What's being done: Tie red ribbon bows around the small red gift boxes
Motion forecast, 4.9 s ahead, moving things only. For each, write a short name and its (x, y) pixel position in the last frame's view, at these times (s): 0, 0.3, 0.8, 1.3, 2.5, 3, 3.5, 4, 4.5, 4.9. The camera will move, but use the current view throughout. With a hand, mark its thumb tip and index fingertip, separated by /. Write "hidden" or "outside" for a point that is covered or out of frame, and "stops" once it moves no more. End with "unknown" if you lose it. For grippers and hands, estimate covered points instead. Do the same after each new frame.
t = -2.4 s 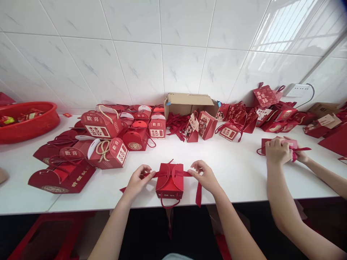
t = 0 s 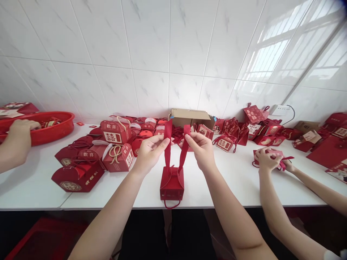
red satin ribbon: (183, 153) (183, 152) (176, 143) (170, 152) (181, 175) (172, 175) (175, 176) (175, 176) (181, 168) (175, 168)
left hand: (171, 138)/(173, 138) (170, 139)/(169, 135) (178, 147)/(175, 145) (169, 146)/(166, 142) (152, 173)/(151, 169) (169, 175)/(167, 169) (170, 176)/(161, 182) (169, 176)/(157, 181) (178, 169)/(178, 163) (174, 166)/(172, 160)
right hand: (186, 135)/(185, 137) (185, 135)/(185, 133) (177, 147)/(173, 147) (180, 150)/(171, 152) (206, 172)/(207, 164) (176, 180)/(172, 166) (182, 173)/(185, 173) (186, 170)/(192, 179) (190, 167)/(188, 172) (179, 170)/(175, 165)

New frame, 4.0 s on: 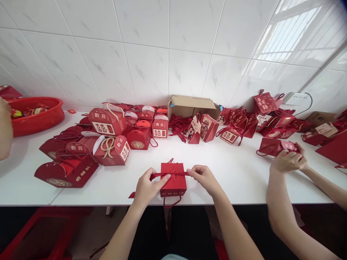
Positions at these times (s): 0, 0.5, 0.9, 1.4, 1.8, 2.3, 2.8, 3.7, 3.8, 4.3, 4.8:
small red gift box with red cord handle: (173, 180) (178, 181) (176, 180) (173, 181) (173, 181) (174, 179) (174, 182) (174, 184) stops
red satin ribbon: (175, 174) (181, 166) (175, 165) (171, 168) (177, 168) (174, 164) (174, 168) (176, 169) (175, 168) (178, 169) (178, 177)
left hand: (167, 175)/(154, 179) (178, 168)/(178, 161) (173, 165)/(171, 158) (166, 167)/(161, 176) (182, 162)/(179, 171) (171, 168)/(170, 170) (172, 171)/(171, 172) (172, 169)/(170, 168) (171, 169)/(169, 166) (177, 174)/(175, 175) (174, 176)/(175, 178)
right hand: (187, 169)/(194, 178) (192, 168)/(189, 172) (179, 169)/(175, 163) (178, 167)/(173, 168) (175, 171)/(171, 172) (178, 166)/(178, 174) (178, 169)/(178, 168) (178, 170)/(174, 176) (179, 169)/(174, 174) (181, 170)/(175, 173) (190, 181)/(187, 172)

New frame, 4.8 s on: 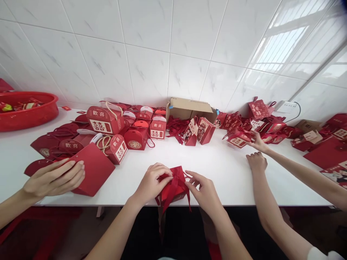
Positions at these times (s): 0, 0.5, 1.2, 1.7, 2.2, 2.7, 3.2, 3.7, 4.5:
left hand: (171, 176)/(172, 179) (171, 176)/(171, 180) (166, 174)/(165, 179) (167, 174)/(165, 177) (169, 177)/(171, 176) (166, 179)/(165, 185) (170, 171)/(175, 175) stops
right hand: (186, 182)/(183, 173) (186, 180)/(183, 169) (180, 182)/(166, 180) (181, 184)/(167, 185) (182, 183)/(167, 186) (182, 183)/(167, 186) (180, 182)/(167, 187) (179, 178)/(178, 176) (184, 176)/(183, 171)

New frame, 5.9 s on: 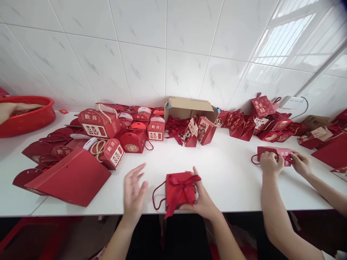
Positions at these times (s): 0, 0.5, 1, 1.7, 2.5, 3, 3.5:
small red gift box with red cord handle: (179, 191) (246, 141) stops
red satin ribbon: (182, 185) (247, 134) stops
plain red folded gift bag: (74, 178) (74, 178) (97, 190) (172, 197) (208, 145) (206, 146) (198, 139)
right hand: (182, 204)/(196, 167) (211, 184)/(212, 178) (202, 188)/(203, 182) (179, 213)/(181, 185) (202, 156)/(212, 153) (203, 153)/(211, 152) (193, 150)/(202, 149)

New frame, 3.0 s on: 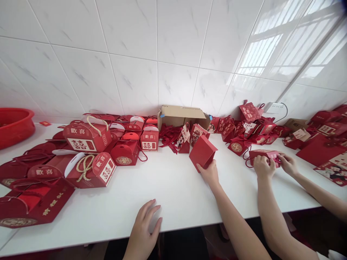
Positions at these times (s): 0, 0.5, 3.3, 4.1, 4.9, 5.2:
plain red folded gift bag: (202, 153) (193, 146) (211, 145) stops
red gift box with gold rope handle: (93, 170) (93, 170) (91, 171) (172, 179) (169, 176) (174, 179)
left hand: (158, 217)/(160, 207) (159, 216)/(161, 209) (100, 178)/(64, 174) (165, 187)/(165, 178) (149, 176)/(145, 179) (165, 148)/(161, 145)
right hand: (199, 161)/(207, 159) (190, 159)/(198, 156) (189, 162)/(194, 149) (183, 170)/(178, 166) (186, 160)/(182, 163) (186, 157)/(180, 162)

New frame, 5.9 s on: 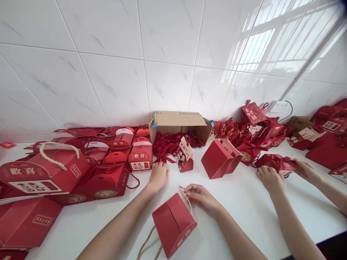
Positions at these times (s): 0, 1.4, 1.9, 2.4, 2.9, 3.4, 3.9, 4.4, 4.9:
red gift box with gold rope handle: (174, 225) (176, 234) (176, 234) (176, 234) (177, 230) (178, 228) (177, 233) (177, 247) (174, 235)
red satin ribbon: (162, 159) outside outside outside outside (199, 251) (195, 253) outside outside
right hand: (187, 192)/(186, 192) (261, 235)/(247, 239) (321, 235)/(317, 235) (239, 240)/(241, 252) (203, 253)/outside (203, 256)/outside (200, 258)/outside (194, 237)/(188, 223) outside

